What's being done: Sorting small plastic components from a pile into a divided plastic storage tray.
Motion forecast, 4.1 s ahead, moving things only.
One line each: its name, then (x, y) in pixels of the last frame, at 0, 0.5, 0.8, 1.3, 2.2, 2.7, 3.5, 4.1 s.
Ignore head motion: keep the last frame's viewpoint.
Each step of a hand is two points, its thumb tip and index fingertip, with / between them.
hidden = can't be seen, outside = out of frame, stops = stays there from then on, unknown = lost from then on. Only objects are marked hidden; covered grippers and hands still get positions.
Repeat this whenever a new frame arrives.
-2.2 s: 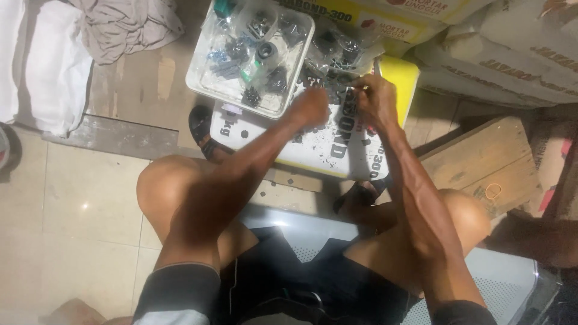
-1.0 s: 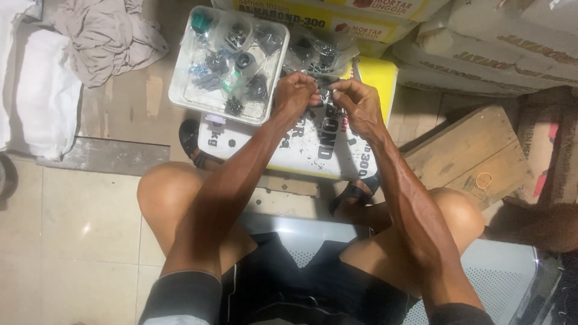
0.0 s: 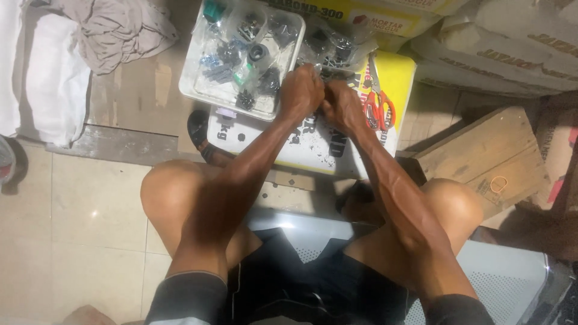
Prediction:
thin pale stick tool: hidden hidden hidden (346, 73) (337, 90) (334, 95) hidden hidden
left hand: (318, 83)/(315, 86) (317, 115)/(319, 118) (322, 111)/(320, 115) (322, 101)/(323, 103) (320, 82)/(324, 78) (324, 87)/(331, 86) (317, 110)/(314, 97) (311, 105)/(310, 88)
right hand: (323, 104)/(323, 95) (341, 97)/(341, 95) (338, 101)/(340, 97) (351, 92)/(350, 78) (339, 96)/(334, 91) (333, 96)/(329, 92) (322, 107)/(317, 103) (350, 114)/(347, 106)

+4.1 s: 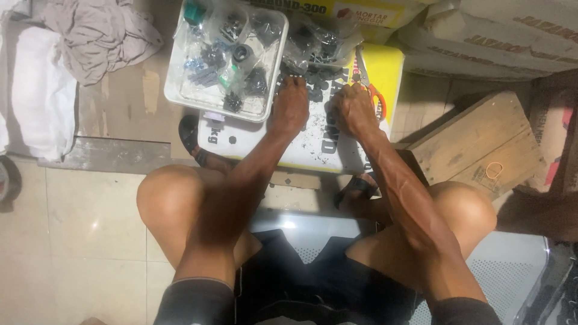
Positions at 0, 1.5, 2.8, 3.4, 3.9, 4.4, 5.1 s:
thin pale stick tool: hidden (327, 88) hidden hidden (330, 92) (324, 102) (323, 102)
left hand: (300, 104)/(298, 86) (311, 83)/(313, 78) (311, 99)/(311, 103) (302, 112)/(302, 112) (306, 103)/(310, 101) (311, 101)/(315, 97) (314, 98)/(317, 95)
right hand: (341, 110)/(337, 103) (330, 89)/(328, 84) (329, 87)/(328, 79) (347, 103)/(346, 99) (336, 104)/(330, 100) (332, 108)/(326, 107) (329, 104)/(323, 104)

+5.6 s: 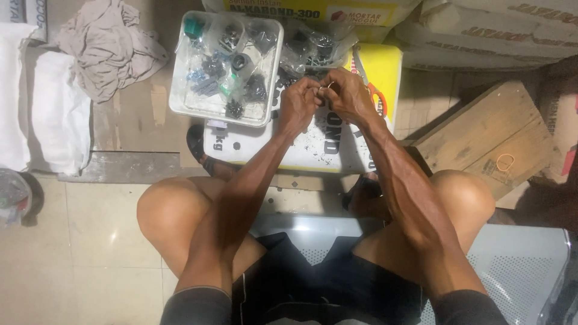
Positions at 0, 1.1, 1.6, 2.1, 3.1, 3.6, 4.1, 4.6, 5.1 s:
thin pale stick tool: (325, 86) hidden hidden (344, 80) (332, 67) (329, 72) (338, 61) (344, 75) (348, 84)
left hand: (315, 91)/(324, 90) (322, 103)/(322, 104) (318, 95)/(319, 90) (323, 87)/(330, 82) (320, 65)/(320, 61) (317, 65)/(319, 62) (324, 69)/(328, 68) (301, 69)/(307, 64) (301, 124)/(298, 126)
right hand: (323, 91)/(321, 88) (356, 112)/(359, 95) (340, 101)/(345, 102) (360, 76)/(362, 82) (338, 74)/(335, 67) (337, 76)/(330, 71) (331, 73)/(327, 56) (316, 84)/(311, 88) (361, 94)/(355, 85)

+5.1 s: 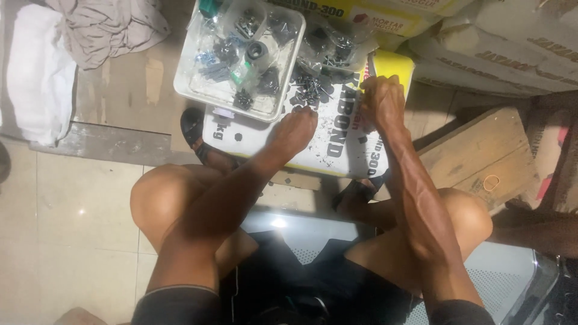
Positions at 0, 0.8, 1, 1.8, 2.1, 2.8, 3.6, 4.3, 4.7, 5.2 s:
red-handled scissors: (371, 74) (371, 74) (371, 74) (371, 74) (371, 74) (371, 74) (371, 74) (371, 74) (368, 101) (367, 116)
thin pale stick tool: (356, 89) (362, 88) (364, 87) (344, 116) (340, 109) (349, 90) hidden hidden hidden hidden
left hand: (308, 125)/(304, 126) (308, 122)/(307, 119) (305, 116)/(305, 111) (321, 107)/(325, 109) (332, 102)/(333, 97) (328, 95)/(333, 94) (305, 121)/(303, 121) (295, 117)/(295, 113) (298, 115)/(297, 109) (298, 117)/(300, 113)
right hand: (367, 101)/(363, 91) (353, 103)/(352, 105) (366, 85)/(365, 91) (351, 114)/(348, 114) (351, 111)/(346, 112) (341, 103)/(338, 92) (339, 101)/(336, 95) (373, 112)/(371, 114) (366, 121)/(366, 117) (366, 113)/(365, 112)

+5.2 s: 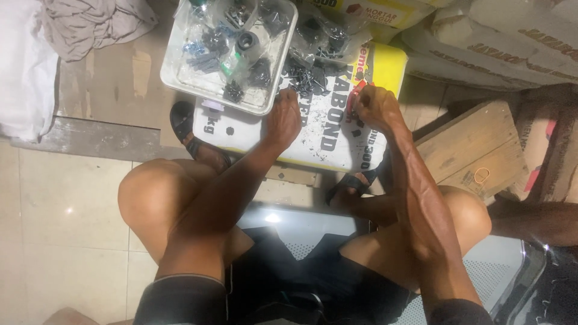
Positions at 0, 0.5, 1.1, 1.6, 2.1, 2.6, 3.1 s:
red-handled scissors: (360, 91) (355, 90) (349, 93) (347, 88) (349, 90) (347, 91) (350, 96)
left hand: (290, 107)/(292, 103) (316, 111)/(318, 111) (324, 111)/(325, 115) (329, 112)/(330, 116) (328, 107)/(331, 106) (324, 94)/(327, 89) (330, 97)/(334, 96)
right hand: (359, 104)/(358, 103) (351, 112)/(347, 107) (348, 101)/(345, 98) (352, 95)/(349, 94) (354, 86)/(349, 87) (342, 93)/(337, 87) (338, 101)/(335, 100)

